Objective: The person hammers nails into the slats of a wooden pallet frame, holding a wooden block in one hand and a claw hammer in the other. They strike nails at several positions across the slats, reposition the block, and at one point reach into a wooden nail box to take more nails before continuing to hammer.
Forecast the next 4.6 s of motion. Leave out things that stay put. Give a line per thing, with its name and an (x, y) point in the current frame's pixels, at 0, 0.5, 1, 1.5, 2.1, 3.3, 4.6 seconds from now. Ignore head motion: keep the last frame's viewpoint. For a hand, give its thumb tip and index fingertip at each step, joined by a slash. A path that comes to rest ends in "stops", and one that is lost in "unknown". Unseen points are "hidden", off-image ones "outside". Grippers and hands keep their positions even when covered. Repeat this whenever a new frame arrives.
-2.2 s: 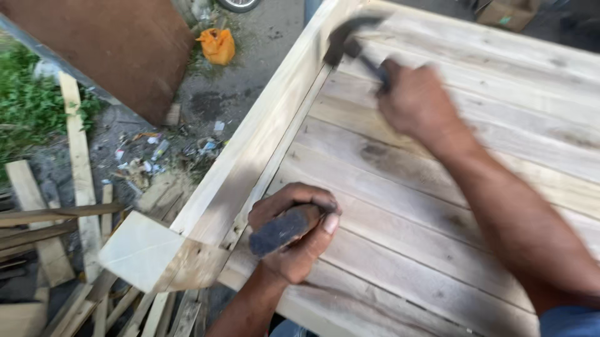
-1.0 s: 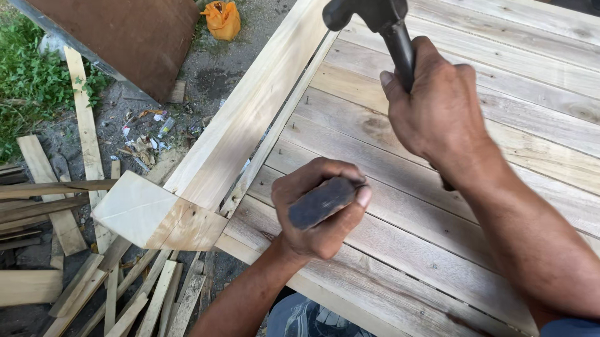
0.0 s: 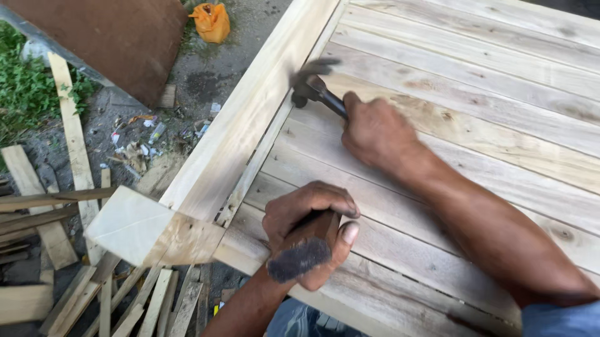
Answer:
claw hammer: (332, 101) (341, 105) (349, 105) (335, 133) (346, 107) (394, 110) (343, 142)
reddish-brown wooden block: (307, 247) (349, 251) (350, 254) (367, 274) (365, 276) (358, 282) (347, 295)
left hand: (349, 223)/(347, 206) (386, 262)/(376, 214) (384, 260)/(372, 224) (389, 281)/(378, 237) (386, 288)/(373, 242) (378, 284)/(366, 245) (364, 306)/(359, 256)
right hand: (350, 112)/(358, 102) (363, 130)/(362, 118) (352, 130)/(366, 131) (349, 140)/(357, 131) (355, 133)/(370, 132) (361, 136)/(371, 126) (361, 165)/(360, 165)

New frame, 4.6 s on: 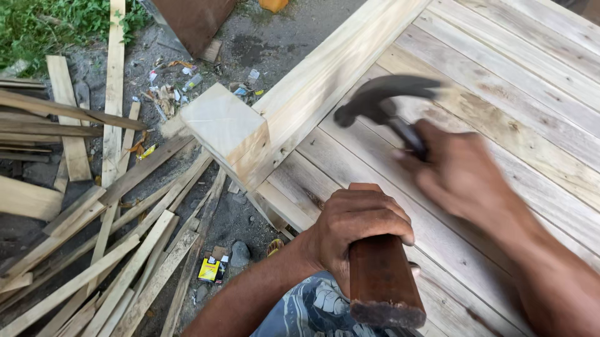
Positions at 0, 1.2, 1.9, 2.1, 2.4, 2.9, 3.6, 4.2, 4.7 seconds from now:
claw hammer: (401, 128) (357, 147) (447, 300) outside outside outside outside outside outside
reddish-brown wooden block: (382, 276) (372, 283) outside outside outside outside hidden hidden hidden
left hand: (400, 293)/(405, 241) (398, 292)/(394, 253) outside outside outside outside outside unknown
right hand: (414, 157)/(411, 158) (382, 175)/(380, 158) (435, 328)/(451, 319) outside outside outside outside outside outside

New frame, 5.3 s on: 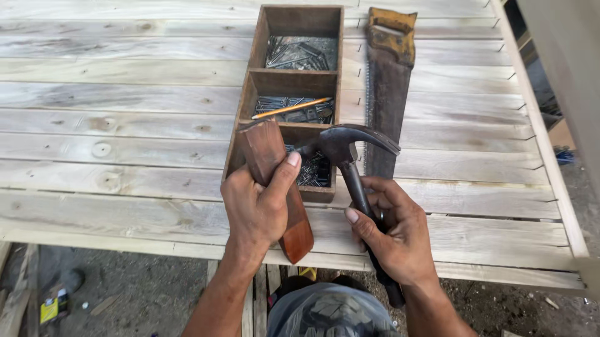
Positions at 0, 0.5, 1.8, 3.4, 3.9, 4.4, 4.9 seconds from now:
claw hammer: (356, 190) (344, 198) (463, 197) (496, 197) stops
reddish-brown wooden block: (277, 187) (218, 177) (416, 126) (454, 159) stops
hand saw with yellow handle: (386, 103) (386, 103) (386, 103) (390, 130) (380, 130) (366, 131) (183, 108)
left hand: (295, 157)/(294, 176) (226, 148)/(231, 157) (408, 147)/(383, 94) (426, 67)/(411, 4) unknown
right hand: (350, 214)/(359, 183) (339, 218)/(344, 186) (432, 206)/(453, 175) (424, 198)/(413, 168) (403, 134)/(427, 100) (337, 117)/(370, 58) (172, 131)/(205, 40)

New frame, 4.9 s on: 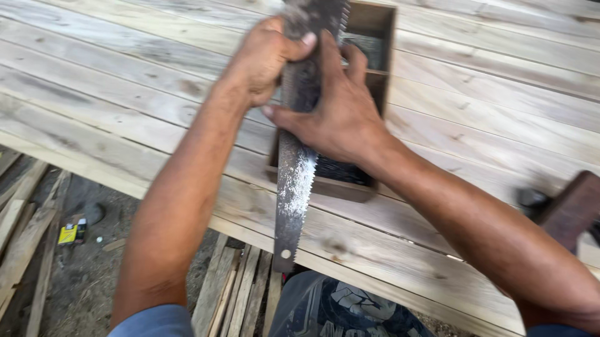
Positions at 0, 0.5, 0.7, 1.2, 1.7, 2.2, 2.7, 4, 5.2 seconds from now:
claw hammer: (548, 213) (548, 213) (548, 213) (548, 213) outside outside outside outside outside
reddish-brown wooden block: (568, 215) (568, 215) (568, 215) (540, 236) (512, 223) (536, 215) (511, 239) (465, 223) (467, 224)
hand saw with yellow handle: (302, 103) (321, 117) (306, 131) stops
left hand: (323, 35)/(326, 29) (340, 80)/(315, 12) (399, 133)/(405, 82) (558, 252)/(535, 195) (576, 207)/(545, 168) (576, 213)/(570, 162) (540, 272)/(534, 259) (513, 232)/(493, 226) (510, 226)/(483, 221)
right hand: (281, 121)/(339, 40) (326, 145)/(359, 87) (393, 172)/(424, 119) (518, 292)/(583, 265) (528, 274)/(569, 246) (527, 280)/(575, 252) (533, 308)/(545, 264) outside/(518, 308) outside

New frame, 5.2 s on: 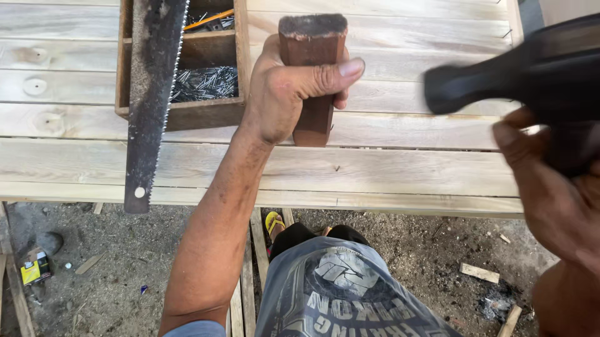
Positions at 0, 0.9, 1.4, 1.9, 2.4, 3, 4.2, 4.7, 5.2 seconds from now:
claw hammer: (558, 108) (447, 162) (392, 178) (401, 172) (458, 98) outside (551, 78) (540, 84) (413, 133)
reddish-brown wooden block: (313, 80) (312, 82) (304, 93) (237, 53) (319, 43) (300, 51) (301, 43) stops
left hand: (354, 68)/(344, 80) (356, 74)/(345, 79) (345, 100)/(335, 100) (297, 66)/(295, 55) (351, 50)/(341, 46) (357, 61)/(335, 56) (346, 49)/(334, 54) stops
right hand: (497, 147)/(497, 150) (436, 172)/(436, 159) (409, 187)/(411, 168) (409, 177)/(408, 161) (449, 106)/(459, 124) (434, 12)/(450, 21) (493, 120)/(503, 113) (465, 117)/(486, 112) (402, 130)/(404, 122)

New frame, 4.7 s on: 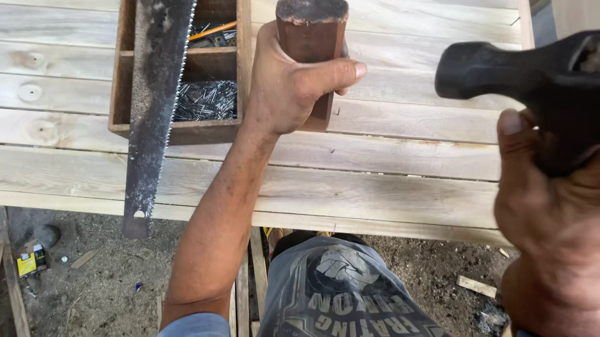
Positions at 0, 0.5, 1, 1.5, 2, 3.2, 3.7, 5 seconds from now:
claw hammer: (558, 108) (424, 150) (383, 163) (378, 163) (407, 148) (570, 14) (485, 76) (544, 5)
reddish-brown wooden block: (312, 56) (311, 60) (279, 60) (278, 67) (262, 62) (336, 8) (330, 10) (340, 27)
left hand: (358, 66)/(347, 71) (357, 67)/(345, 68) (326, 56)/(317, 57) (326, 72)/(316, 74) (304, 67)/(299, 57) (368, 35)/(349, 40) (359, 28)/(349, 38) (367, 46)/(360, 27)
right hand: (478, 137)/(499, 132) (412, 146)/(414, 137) (404, 168)/(405, 157) (392, 172)/(389, 159) (419, 164)/(421, 161) (505, 58)/(514, 72) (457, 88)/(479, 109) (476, 21)/(480, 31)

